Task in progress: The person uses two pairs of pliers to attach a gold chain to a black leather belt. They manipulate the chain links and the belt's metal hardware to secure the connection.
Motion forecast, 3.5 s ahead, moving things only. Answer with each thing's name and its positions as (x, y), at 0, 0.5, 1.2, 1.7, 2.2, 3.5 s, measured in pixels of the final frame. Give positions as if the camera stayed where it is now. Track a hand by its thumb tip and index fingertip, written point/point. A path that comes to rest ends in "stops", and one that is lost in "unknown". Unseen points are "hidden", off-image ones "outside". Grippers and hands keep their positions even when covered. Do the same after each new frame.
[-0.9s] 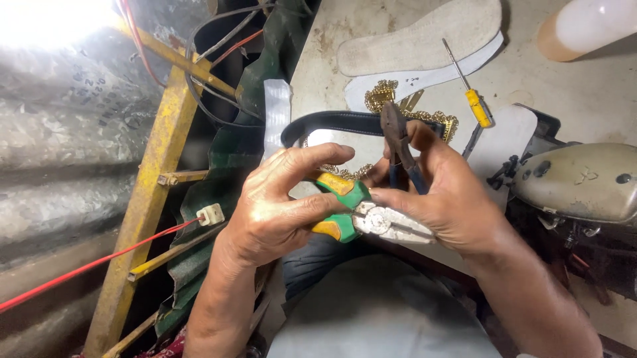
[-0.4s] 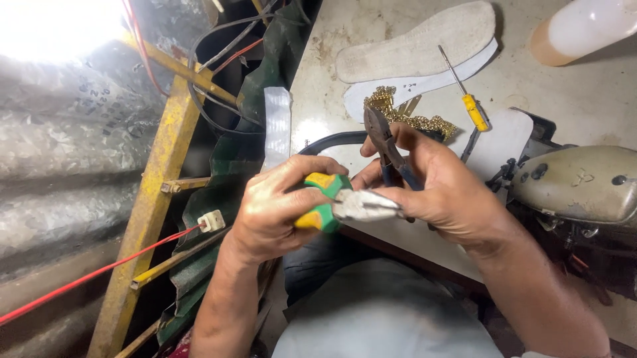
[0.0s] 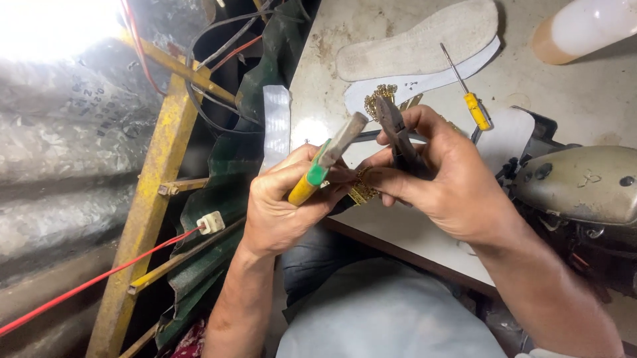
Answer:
green and yellow handled pliers: (323, 161) (321, 143) (340, 150) (303, 249) (296, 255) (356, 208)
dark blue handled cutting pliers: (400, 141) (400, 133) (412, 148) (452, 167) (481, 166) (505, 145)
black leather belt with gold chain: (348, 141) (345, 138) (336, 141) (324, 152) (339, 145) (443, 168)
left hand: (345, 189)/(348, 177) (344, 182)/(347, 171) (352, 188)/(358, 173) (325, 261)/(324, 258) (332, 260)/(323, 248) (436, 196)/(411, 171)
right hand: (371, 178)/(392, 144) (367, 164)/(384, 140) (382, 179)/(387, 154) (419, 180)/(423, 156) (446, 174)/(452, 151) (472, 150)/(467, 133)

